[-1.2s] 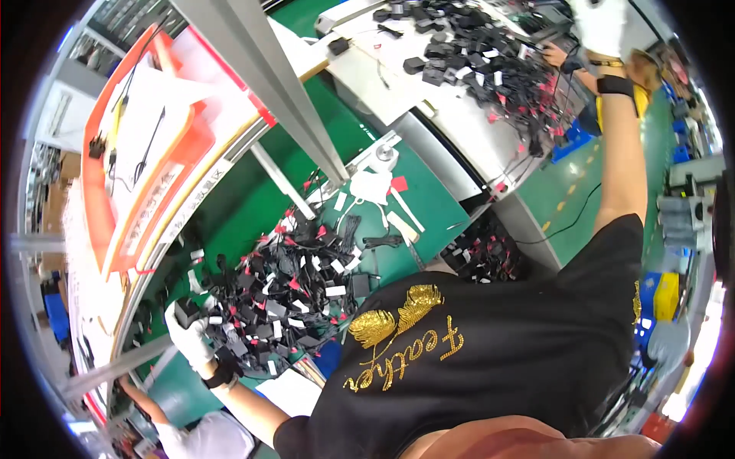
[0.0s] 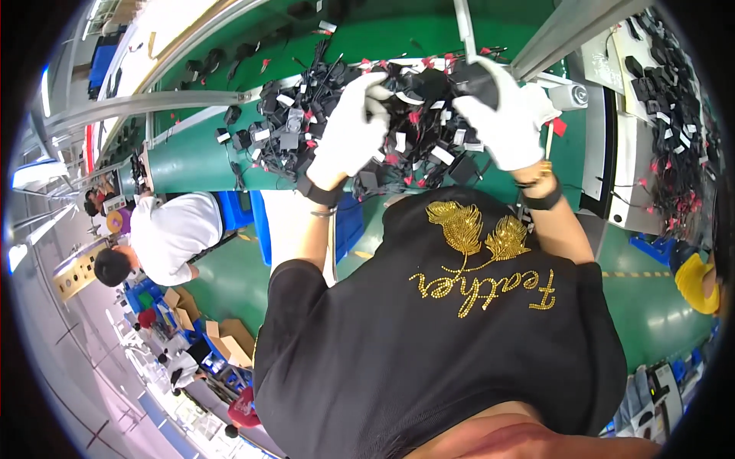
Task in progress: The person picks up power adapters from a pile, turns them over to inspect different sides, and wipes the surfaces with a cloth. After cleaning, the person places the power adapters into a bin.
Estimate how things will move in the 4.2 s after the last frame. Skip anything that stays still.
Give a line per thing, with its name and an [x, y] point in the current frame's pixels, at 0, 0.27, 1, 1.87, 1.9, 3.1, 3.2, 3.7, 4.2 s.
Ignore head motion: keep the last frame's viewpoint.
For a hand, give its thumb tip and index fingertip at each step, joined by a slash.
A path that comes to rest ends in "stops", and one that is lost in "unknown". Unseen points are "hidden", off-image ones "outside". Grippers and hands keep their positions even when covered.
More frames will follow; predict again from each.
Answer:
black power adapter: [475, 85] [573, 112] [495, 115] [475, 146] [475, 144] [525, 94] [528, 94] [541, 121] [540, 95]
black power adapter: hidden [358, 118] [320, 73] [439, 158] [436, 156] [486, 88] [484, 90] [502, 103] [487, 87]
left hand: [383, 122]/[383, 82] [365, 121]/[355, 95] [313, 62]/[326, 47] [473, 167]/[453, 128] [473, 164]/[451, 128] [411, 43]/[408, 19] [391, 14]/outside [402, 10]/outside [387, 72]/[394, 57]
right hand: [469, 101]/[471, 68] [590, 114]/[549, 83] [481, 148]/[470, 103] [491, 132]/[471, 100] [496, 127]/[472, 100] [560, 91]/[497, 59] [553, 84]/[488, 54] [570, 136]/[505, 85] [558, 104]/[514, 71]

